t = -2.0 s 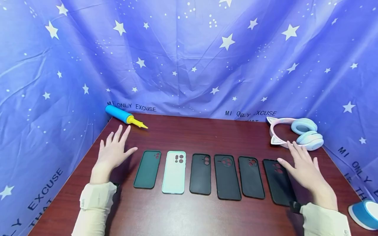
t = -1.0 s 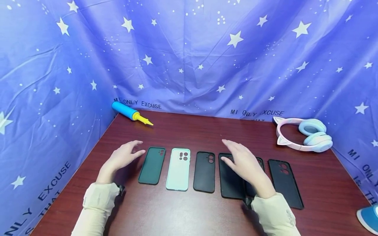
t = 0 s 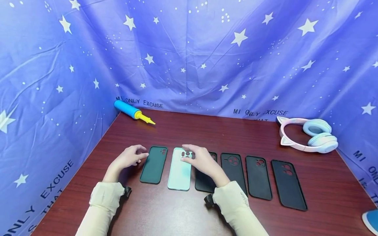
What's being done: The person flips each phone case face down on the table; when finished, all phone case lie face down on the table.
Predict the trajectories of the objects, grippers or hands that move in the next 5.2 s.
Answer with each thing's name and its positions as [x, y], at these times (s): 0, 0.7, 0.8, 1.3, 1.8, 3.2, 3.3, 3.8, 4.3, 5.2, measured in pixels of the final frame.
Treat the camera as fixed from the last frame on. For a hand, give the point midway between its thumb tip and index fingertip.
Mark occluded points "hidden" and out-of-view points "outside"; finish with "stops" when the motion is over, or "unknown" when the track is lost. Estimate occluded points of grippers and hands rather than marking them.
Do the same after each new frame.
left hand: [149, 154] [150, 157] [150, 157] [150, 159] [148, 160] [149, 157] [150, 157] [153, 155] [156, 155] [156, 160]
right hand: [184, 153] [165, 163] [164, 165] [162, 167] [161, 167] [158, 166] stops

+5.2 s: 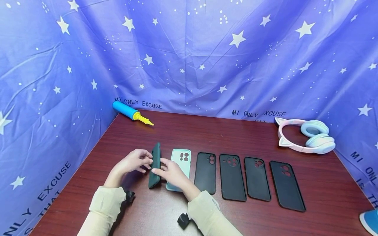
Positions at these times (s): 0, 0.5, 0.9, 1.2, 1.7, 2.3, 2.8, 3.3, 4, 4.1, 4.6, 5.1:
left hand: [154, 161] [150, 163] [148, 162] [148, 161] [148, 160] [154, 156] [171, 157] [175, 163] [176, 162] [175, 162] [173, 160] [173, 159]
right hand: [155, 165] [160, 165] [161, 166] [161, 167] [158, 167] [168, 158] [187, 159] [189, 164] stops

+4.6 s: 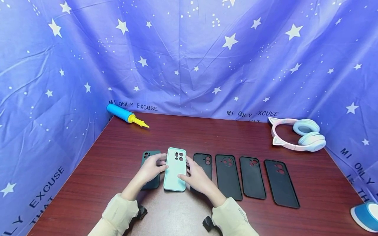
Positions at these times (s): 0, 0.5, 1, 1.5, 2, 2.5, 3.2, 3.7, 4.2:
right hand: [185, 166] [183, 166] [181, 167] [179, 167] [177, 166] [176, 166] [177, 166] [180, 166] [181, 165]

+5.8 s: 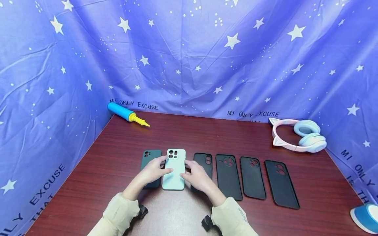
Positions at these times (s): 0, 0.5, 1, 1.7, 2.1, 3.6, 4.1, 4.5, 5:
left hand: [172, 164] [175, 157] [189, 155] [203, 162] [202, 163] [198, 162] [196, 164] [197, 162] [198, 157]
right hand: [184, 168] [188, 161] [199, 160] [211, 161] [213, 163] [211, 164] [211, 164] [207, 166] [204, 164]

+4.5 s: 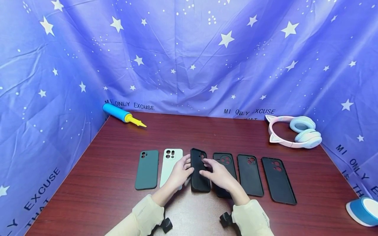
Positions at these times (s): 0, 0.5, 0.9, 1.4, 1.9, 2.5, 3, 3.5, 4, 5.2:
left hand: [194, 162] [195, 156] [195, 155] [196, 157] [198, 160] [195, 161] [195, 161] [195, 161] [195, 161] [216, 158]
right hand: [204, 165] [201, 163] [199, 163] [200, 163] [202, 160] [207, 159] [209, 163] [208, 163] [209, 162] [236, 158]

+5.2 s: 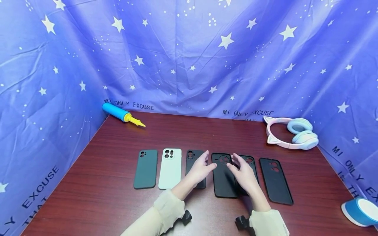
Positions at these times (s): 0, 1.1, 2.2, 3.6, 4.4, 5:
left hand: [215, 158] [217, 162] [215, 160] [220, 159] [221, 160] [222, 162]
right hand: [235, 159] [233, 162] [230, 163] [226, 163] stops

